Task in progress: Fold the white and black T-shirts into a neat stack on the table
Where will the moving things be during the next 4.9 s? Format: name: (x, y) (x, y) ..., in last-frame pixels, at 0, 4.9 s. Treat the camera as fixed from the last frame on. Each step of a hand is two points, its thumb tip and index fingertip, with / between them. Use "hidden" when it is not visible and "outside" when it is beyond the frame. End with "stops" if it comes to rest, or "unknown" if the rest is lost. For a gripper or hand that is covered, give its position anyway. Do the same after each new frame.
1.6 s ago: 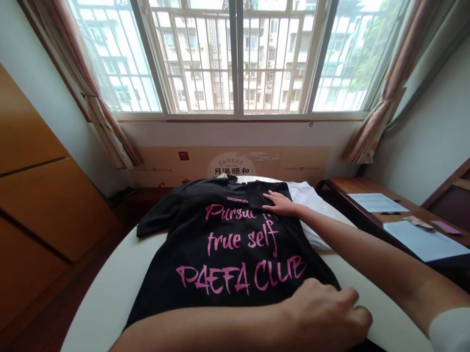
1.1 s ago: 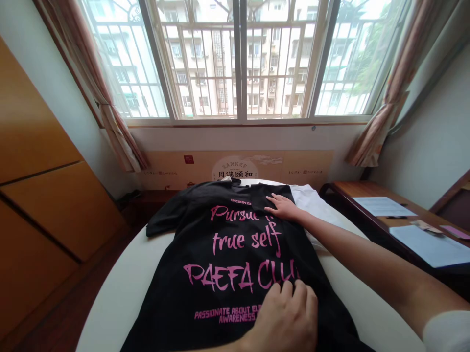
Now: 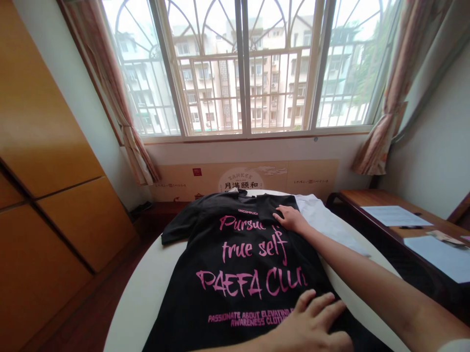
left hand: outside/(339, 340) (179, 223)/(170, 220)

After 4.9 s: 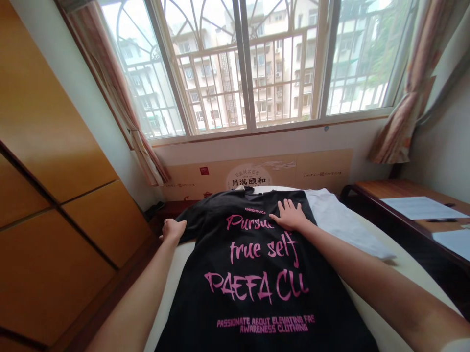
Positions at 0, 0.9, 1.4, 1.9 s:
black T-shirt with pink lettering: (257, 267) (269, 263) (266, 265) (264, 263)
left hand: (187, 223)/(178, 220) (264, 191)/(264, 189) (238, 197)/(240, 192) (234, 186)/(234, 187)

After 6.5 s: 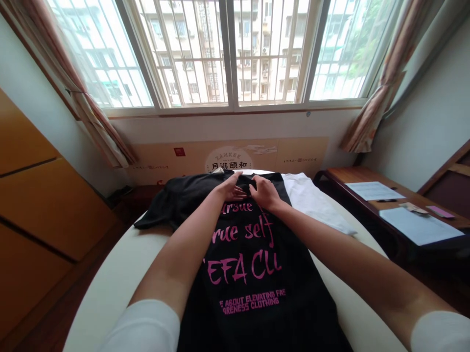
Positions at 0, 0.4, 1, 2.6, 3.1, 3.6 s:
black T-shirt with pink lettering: (246, 252) (243, 251) (242, 254) hidden (231, 262) (233, 260)
left hand: (242, 172)/(245, 184) (232, 165)/(230, 165) (222, 179)/(221, 172) unknown
right hand: (250, 185)/(249, 182) (231, 190)/(230, 186) (230, 223)/(225, 208) unknown

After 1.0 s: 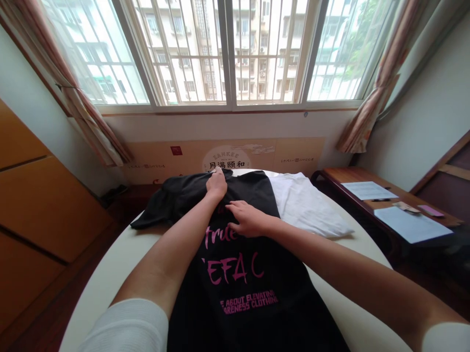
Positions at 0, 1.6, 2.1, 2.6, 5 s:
black T-shirt with pink lettering: (242, 254) hidden (232, 262) (234, 260) (250, 251)

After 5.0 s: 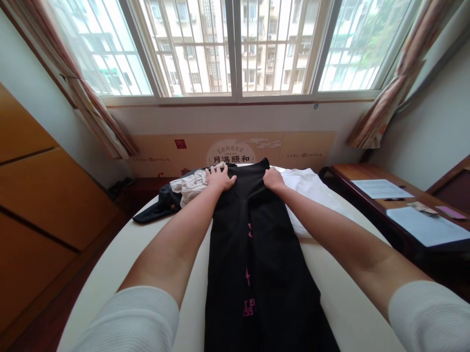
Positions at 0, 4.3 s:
black T-shirt with pink lettering: (253, 249) (250, 237)
left hand: (236, 177)/(226, 166) (224, 223)/(227, 225)
right hand: (264, 170)/(266, 172) (292, 202)/(283, 221)

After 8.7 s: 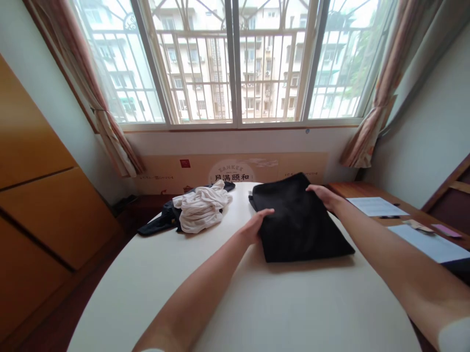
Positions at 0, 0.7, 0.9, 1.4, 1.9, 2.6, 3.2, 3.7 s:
left hand: (274, 206)/(277, 210) (277, 222)/(259, 207) (283, 237)/(263, 222) (277, 248)/(277, 234) (278, 248)/(270, 225) (287, 259)/(269, 230) (286, 254)/(274, 232) (216, 225)/(213, 224)
right hand: (307, 187)/(307, 189) (309, 197)/(307, 193) (299, 194)/(305, 185) (283, 204)/(284, 199) (289, 200)/(293, 191) (287, 195)/(290, 191) (271, 216)/(276, 204) (274, 215)/(277, 206)

